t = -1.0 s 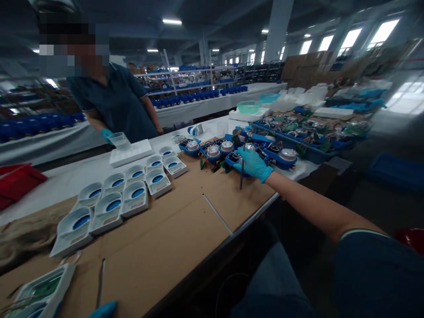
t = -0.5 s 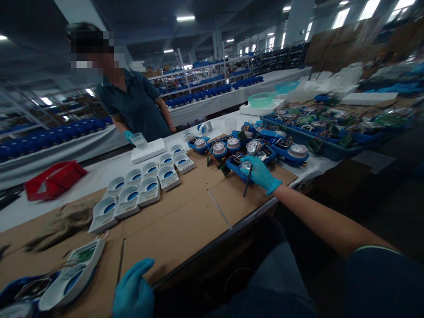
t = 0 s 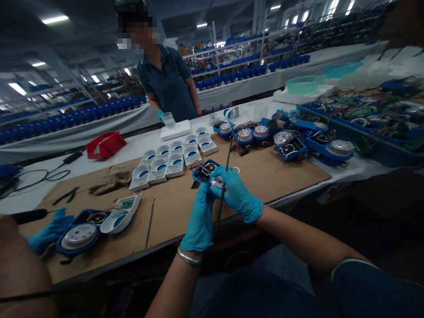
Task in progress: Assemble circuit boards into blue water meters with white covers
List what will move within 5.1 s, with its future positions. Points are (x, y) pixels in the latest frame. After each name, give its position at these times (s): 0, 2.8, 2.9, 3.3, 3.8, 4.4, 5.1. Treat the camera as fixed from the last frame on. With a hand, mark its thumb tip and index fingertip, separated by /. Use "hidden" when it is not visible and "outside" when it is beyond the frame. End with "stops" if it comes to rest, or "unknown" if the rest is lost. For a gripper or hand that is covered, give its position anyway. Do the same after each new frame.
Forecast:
blue water meter: (209, 176) (239, 168) (239, 168) (239, 168) (229, 150) (226, 135) (229, 142)
thin black stick tool: (224, 184) (248, 178) (248, 178) (249, 177) (229, 167) (220, 152) hidden
left hand: (207, 189)/(211, 180) (236, 160)/(233, 153) (237, 160)/(231, 152) (216, 158)/(211, 151) (209, 158)/(208, 150) (212, 166)/(213, 158) (214, 196)/(211, 185)
right hand: (210, 186)/(211, 180) (238, 172)/(239, 169) (238, 172)/(239, 169) (239, 173)/(240, 162) (229, 153)/(231, 150) (225, 139)/(227, 137) unknown

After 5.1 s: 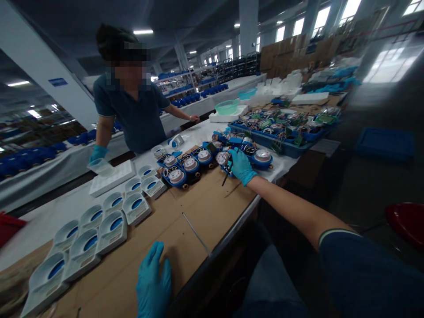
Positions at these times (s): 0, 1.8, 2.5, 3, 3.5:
blue water meter: hidden (139, 286) (134, 288) outside outside
thin black stick tool: hidden hidden (134, 261) (129, 292) (130, 283)
green circuit board: hidden hidden (114, 269) (107, 267) (98, 294)
left hand: (167, 259)/(162, 245) (137, 293)/(106, 277) (138, 303)/(96, 293) outside (105, 297)/(113, 283)

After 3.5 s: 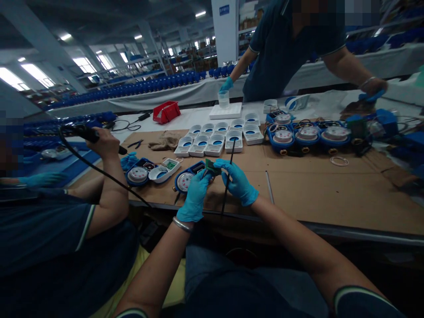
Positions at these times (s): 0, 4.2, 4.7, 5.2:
blue water meter: (189, 178) (171, 163) (176, 166) (186, 170)
thin black stick tool: (228, 178) hidden hidden (244, 173)
blue-handled cutting pliers: (135, 144) (135, 144) (141, 141) (155, 102)
left hand: (213, 172)/(216, 170) (100, 170)/(115, 170) (118, 143)/(123, 144) (203, 172)/(207, 171)

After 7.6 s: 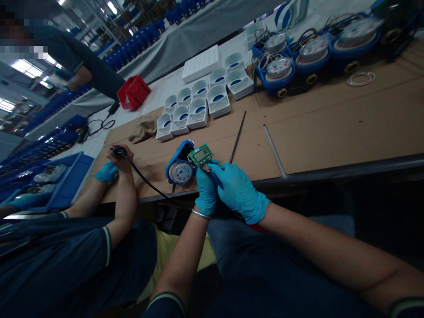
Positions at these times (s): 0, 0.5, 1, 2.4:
blue-handled cutting pliers: (213, 175) (212, 175) (217, 173) (291, 138)
green circuit board: hidden hidden (198, 155) (216, 157)
right hand: (217, 177)/(209, 165) (215, 176)/(210, 169) (221, 174)/(213, 165) (220, 160)/(216, 159)

